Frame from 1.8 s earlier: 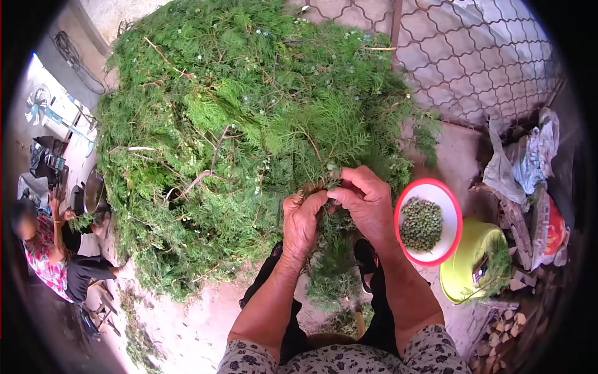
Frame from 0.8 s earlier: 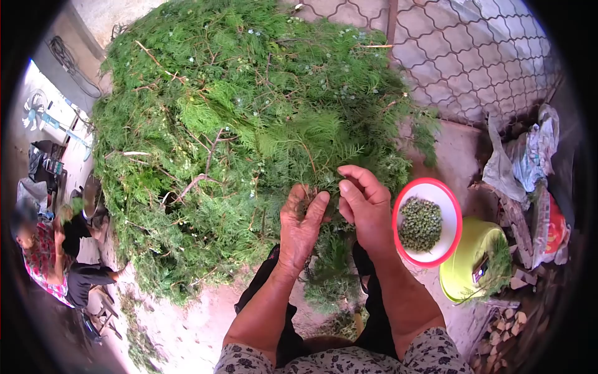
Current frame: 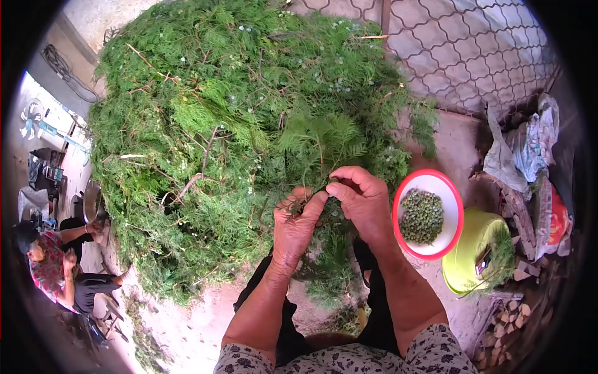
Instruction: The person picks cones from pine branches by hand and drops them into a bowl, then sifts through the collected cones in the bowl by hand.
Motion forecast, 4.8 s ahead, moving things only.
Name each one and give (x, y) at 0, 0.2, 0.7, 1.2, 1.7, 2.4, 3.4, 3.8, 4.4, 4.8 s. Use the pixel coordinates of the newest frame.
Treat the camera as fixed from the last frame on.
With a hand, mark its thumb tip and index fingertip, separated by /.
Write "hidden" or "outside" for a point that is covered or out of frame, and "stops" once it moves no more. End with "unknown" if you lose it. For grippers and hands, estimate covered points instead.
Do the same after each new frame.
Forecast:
forked green conifer branch: (321, 168) (322, 168) (319, 168) (320, 168) (314, 168) (310, 168) (312, 172) (320, 173) (311, 175) (318, 181)
left hand: (321, 193)/(319, 197) (321, 192)/(315, 193) (315, 191)/(308, 190) (307, 187)/(301, 190) (306, 189)/(303, 185) (313, 191)/(312, 188) (316, 193)/(315, 191) (319, 195)/(315, 193) (291, 182)/(293, 189) (298, 183)/(299, 187)
right hand: (331, 190)/(332, 176) (347, 177)/(346, 168) (330, 191)/(333, 179) (364, 168)/(354, 169) (332, 188)/(331, 175) (348, 185)/(342, 172) (330, 197)/(329, 177) (343, 193)/(345, 183) (446, 210)/(455, 207) (333, 223)/(324, 224)

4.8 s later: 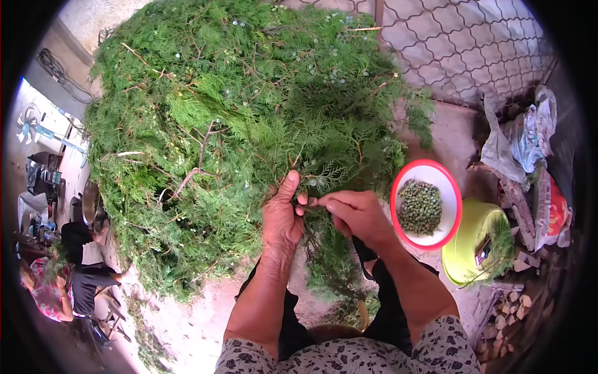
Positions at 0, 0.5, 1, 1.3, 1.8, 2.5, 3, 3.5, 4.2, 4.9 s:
forked green conifer branch: (313, 168) (312, 166) (309, 165) (308, 166) (291, 176) (312, 166) (313, 144) (318, 143) (307, 158) (285, 168)
left hand: (293, 171)/(294, 176) (302, 175)/(304, 178) (290, 173)/(293, 178) (241, 167)/(259, 173) (220, 172)/(234, 167) (224, 172)/(238, 164) (233, 180)/(245, 191) (326, 241)/(310, 226) (269, 181)/(265, 174) (232, 168)/(252, 173)
right hand: (329, 210)/(320, 212) (323, 192)/(324, 179) (376, 178)/(378, 169) (440, 181)/(449, 168) (348, 213)/(339, 198) (368, 176)/(371, 174) (377, 169)/(380, 168) (372, 170)/(375, 173) (349, 193)/(354, 192) (332, 212)/(336, 206)

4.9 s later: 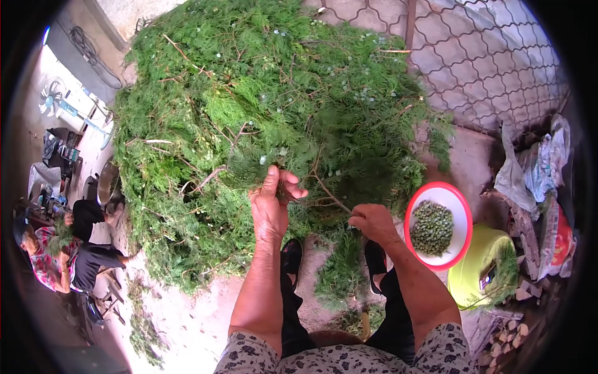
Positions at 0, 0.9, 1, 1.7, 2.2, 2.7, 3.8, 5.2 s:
forked green conifer branch: (316, 173) (336, 178) (334, 179) (335, 180) (343, 182) (336, 184) (326, 175) (500, 268)
left hand: (272, 166)/(288, 173) (333, 196)/(333, 202) (332, 195)/(331, 199) (336, 200)/(326, 199) (349, 206)/(339, 212) (306, 181)/(305, 194) (245, 177)/(266, 165) (292, 270)/(292, 265)
right hand: (353, 220)/(356, 215) (343, 194)/(343, 180) (341, 194)/(342, 182) (379, 177)/(372, 174) (351, 201)/(346, 190) (425, 177)/(420, 177) (343, 229)/(347, 229) (495, 338)/(496, 323)

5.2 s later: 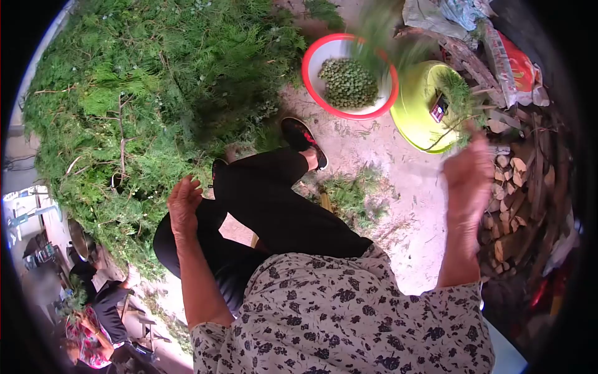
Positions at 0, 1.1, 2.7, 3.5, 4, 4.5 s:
forked green conifer branch: (406, 56) (382, 211) hidden (106, 77) (156, 331) (457, 117)
left hand: (185, 180)/(189, 177) (212, 211)/(214, 203) (271, 244)/(272, 243) (265, 249)/(265, 247) (286, 219)/(285, 205) (271, 237)/(269, 235)
right hand: (468, 154)/(458, 134) (386, 202)/(379, 206) (466, 74)/(470, 65) (171, 135)/(163, 135) (154, 268)/(159, 270) (422, 103)/(430, 102)

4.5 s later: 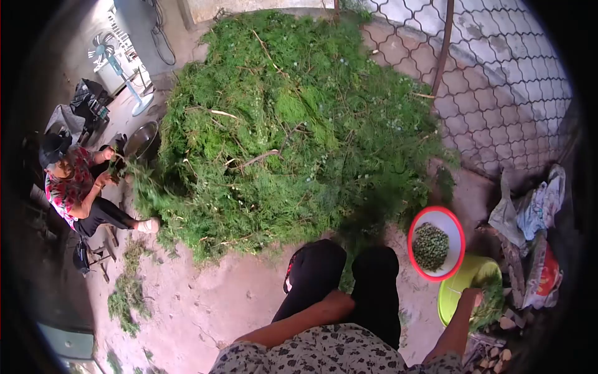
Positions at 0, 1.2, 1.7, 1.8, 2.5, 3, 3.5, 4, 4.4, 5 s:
forked green conifer branch: (486, 299) (459, 200) (346, 161) (277, 177) (501, 307) (447, 222) (415, 219) (315, 199) (260, 212) hidden
left hand: (344, 309)/(342, 307) (349, 306)/(346, 306) (360, 306)/(358, 303) (359, 306)/(358, 303) (361, 302)/(354, 296) (404, 284)/(404, 276) (370, 277)/(368, 266) (285, 243)/(287, 233) (238, 255)/(242, 247) unknown
right hand: (470, 283)/(475, 284) (449, 186)/(447, 189) (325, 230)/(327, 229) (297, 256)/(303, 254) (463, 329)/(464, 325) (388, 293)/(388, 286) (358, 292)/(364, 280) (356, 257)/(363, 244) (362, 229)/(362, 225) (358, 228)/(356, 225)

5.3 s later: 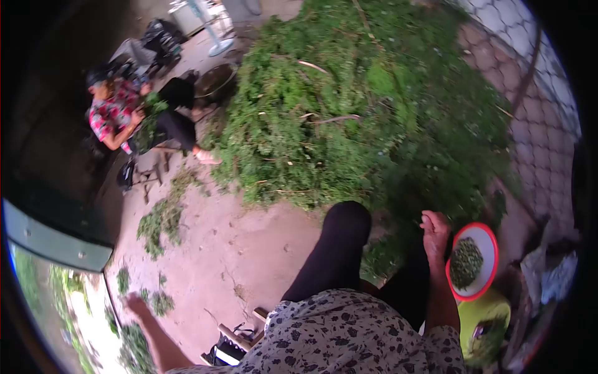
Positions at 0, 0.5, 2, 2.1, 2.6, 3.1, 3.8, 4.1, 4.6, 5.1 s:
leafy green conifer sprig: hidden (433, 193) (416, 165) (418, 164) (422, 156) (435, 143) (430, 139) (417, 136) (424, 138) (432, 151)
left hand: (126, 294)/(125, 290) (354, 154)/(355, 152) (362, 114)/(366, 114) (364, 117)/(368, 115) (368, 116)/(372, 115) (381, 120)/(385, 121) (412, 120)/(427, 133) (420, 129)/(422, 127) (429, 151)/(427, 149) (418, 157)/(422, 153)
right hand: (425, 216)/(424, 213) (444, 237)/(446, 232) (399, 174)/(398, 174) (405, 170)/(405, 169) (417, 150)/(417, 152) (451, 127)/(454, 133) (419, 173)/(420, 163) (415, 181)/(414, 172) (449, 145)/(450, 139) (451, 152)/(455, 139)

